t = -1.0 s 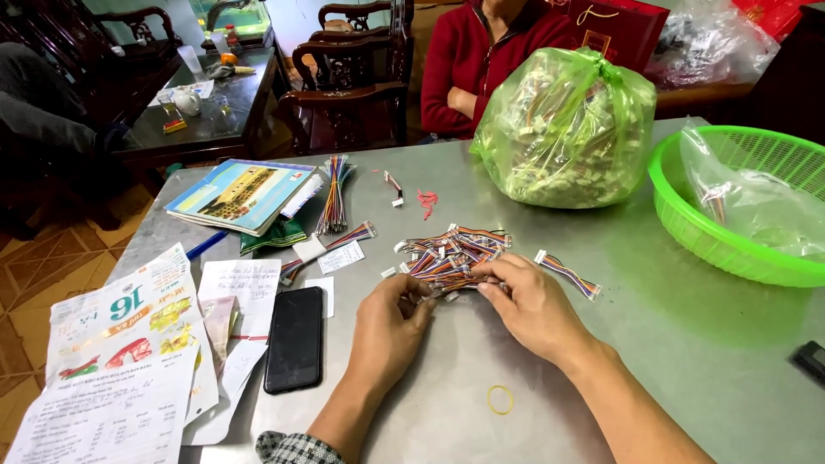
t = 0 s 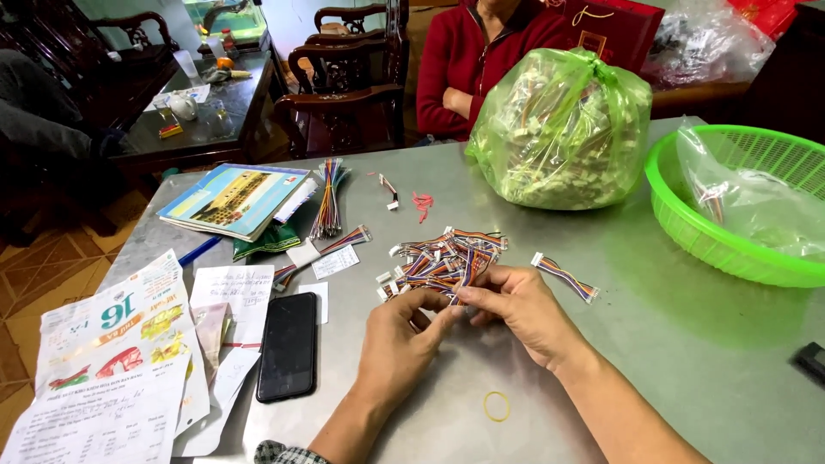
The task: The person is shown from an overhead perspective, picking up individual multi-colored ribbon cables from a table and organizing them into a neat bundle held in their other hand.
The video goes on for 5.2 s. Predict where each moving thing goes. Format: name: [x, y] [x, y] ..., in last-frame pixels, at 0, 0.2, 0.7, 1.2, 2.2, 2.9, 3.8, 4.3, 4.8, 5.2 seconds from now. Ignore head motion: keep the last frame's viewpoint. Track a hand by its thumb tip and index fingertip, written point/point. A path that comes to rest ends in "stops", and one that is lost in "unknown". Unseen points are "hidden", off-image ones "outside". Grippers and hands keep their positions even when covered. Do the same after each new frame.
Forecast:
bundle of multi-colored ribbon cables: [465, 276] [463, 278] [461, 292] [465, 301] [459, 295] [488, 288] [467, 285] [457, 289] stops
left hand: [461, 310]/[454, 316] [448, 313]/[441, 327] [445, 323]/[449, 329] [468, 321]/[462, 339] [451, 311]/[456, 328] [437, 321]/[443, 313] [446, 313]/[442, 315] [437, 298]/[437, 293] [437, 296]/[443, 285] [439, 298]/[446, 299]
right hand: [459, 293]/[452, 289] [455, 295]/[453, 294] [454, 295]/[447, 294] [451, 289]/[466, 303] [451, 294]/[460, 304] [470, 273]/[477, 273] [456, 300]/[463, 301] [457, 301]/[456, 295] [454, 307]/[453, 304] [448, 311]/[456, 313]

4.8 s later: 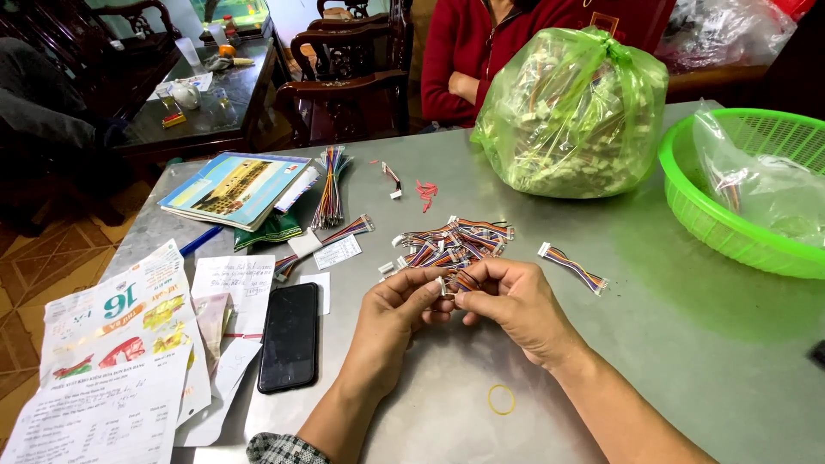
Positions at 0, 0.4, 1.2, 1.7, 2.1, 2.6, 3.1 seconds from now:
left hand: [440, 286]/[446, 275] [441, 288]/[449, 289] [447, 288]/[449, 292] [448, 297]/[452, 274] [450, 299]/[455, 282] [447, 286]/[450, 294] [450, 299]/[453, 277]
right hand: [457, 297]/[456, 294] [451, 302]/[460, 303] [454, 292]/[465, 292] [460, 297]/[473, 295] [456, 298]/[468, 297] [454, 299]/[465, 303] [463, 294]/[476, 291]

